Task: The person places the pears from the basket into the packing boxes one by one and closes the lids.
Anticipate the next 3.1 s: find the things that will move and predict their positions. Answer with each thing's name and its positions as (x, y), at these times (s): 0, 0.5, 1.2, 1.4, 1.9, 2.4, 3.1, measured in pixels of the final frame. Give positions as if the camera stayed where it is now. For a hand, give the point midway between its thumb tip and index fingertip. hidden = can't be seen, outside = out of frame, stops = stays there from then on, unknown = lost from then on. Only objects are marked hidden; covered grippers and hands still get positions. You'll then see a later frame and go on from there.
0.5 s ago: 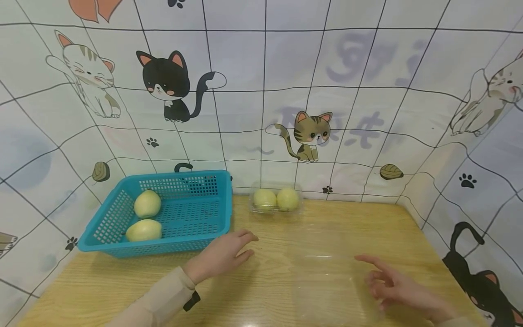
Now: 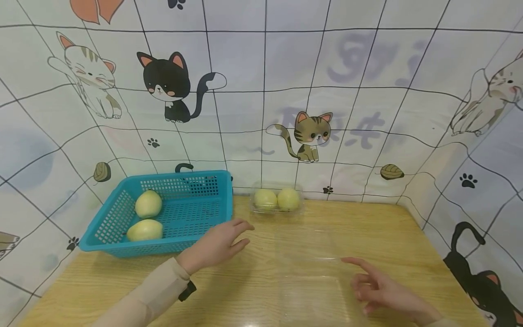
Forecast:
clear plastic clamshell box: (312, 276) (304, 275) (296, 274) stops
left hand: (255, 237) (248, 227) (234, 220) (229, 219) (221, 216) (211, 213) (197, 214)
right hand: (353, 277) (344, 276) (334, 275) stops

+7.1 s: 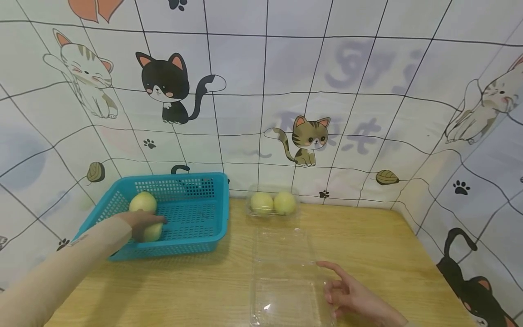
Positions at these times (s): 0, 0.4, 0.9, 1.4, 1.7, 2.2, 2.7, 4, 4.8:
elongated yellow pear: (146, 231) (151, 223) (153, 216) (155, 215) (156, 213) (161, 208) (173, 207) (216, 222) (245, 245)
left hand: (157, 234) (161, 226) (164, 215) (164, 212) (167, 216) (175, 213) (187, 213) (228, 232) (256, 258)

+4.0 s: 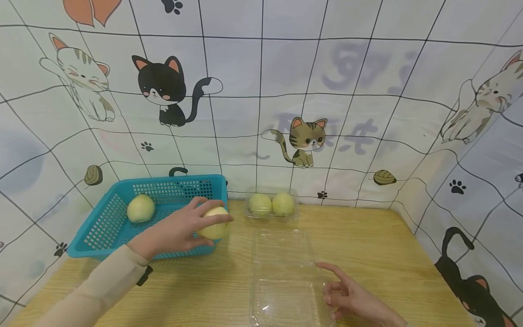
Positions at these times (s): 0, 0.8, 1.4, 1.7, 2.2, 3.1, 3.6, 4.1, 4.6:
elongated yellow pear: (213, 223) (243, 246) (260, 264) (269, 277) (282, 290) (301, 308) (303, 308) stops
left hand: (226, 234) (254, 259) (269, 277) (277, 293) (290, 306) (309, 322) (310, 326) (316, 324) (304, 312)

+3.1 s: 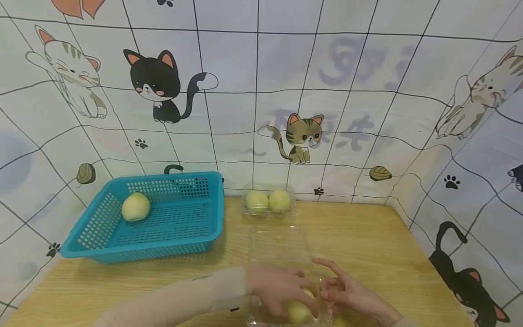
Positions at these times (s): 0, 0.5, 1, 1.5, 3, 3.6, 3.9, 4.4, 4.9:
elongated yellow pear: (299, 304) (301, 304) (304, 304) (303, 300) (304, 300) (303, 300) (300, 300) (293, 294) (293, 294)
left hand: (306, 318) (308, 322) (314, 319) (302, 308) (309, 304) (307, 298) (299, 291) (285, 273) (269, 258)

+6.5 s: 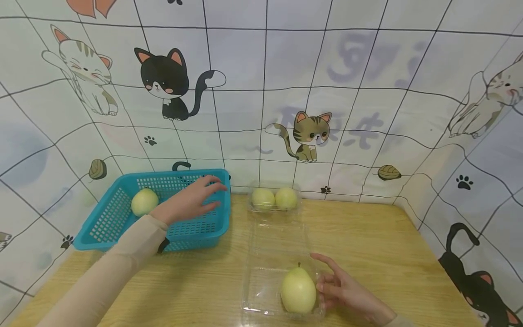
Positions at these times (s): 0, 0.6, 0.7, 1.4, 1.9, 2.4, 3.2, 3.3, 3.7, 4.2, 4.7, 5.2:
round yellow pear: (145, 203) (145, 203) (145, 203) (145, 203) (145, 203) (145, 203) (145, 203) (146, 202) (148, 204) (151, 205) (152, 208) (154, 209)
left hand: (226, 198) (219, 185) (217, 182) (183, 164) (165, 171) (148, 180) (144, 194) (145, 195) (150, 197) (154, 200) (155, 203) (158, 203)

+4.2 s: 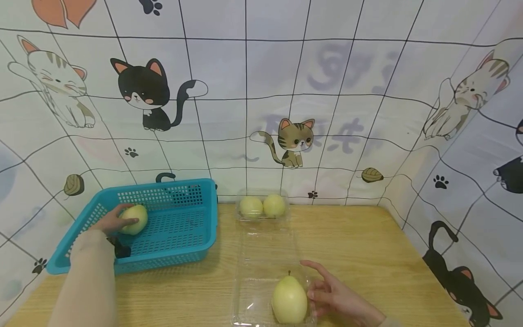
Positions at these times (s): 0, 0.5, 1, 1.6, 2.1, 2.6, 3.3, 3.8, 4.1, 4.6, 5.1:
round yellow pear: (132, 219) (133, 223) (135, 223) (139, 218) (138, 210) (145, 206) (153, 202) (160, 202) (165, 203) (180, 202) (189, 205)
left hand: (137, 213) (138, 216) (141, 216) (144, 211) (144, 203) (149, 199) (159, 195) (166, 195) (171, 195) (186, 195) (197, 200)

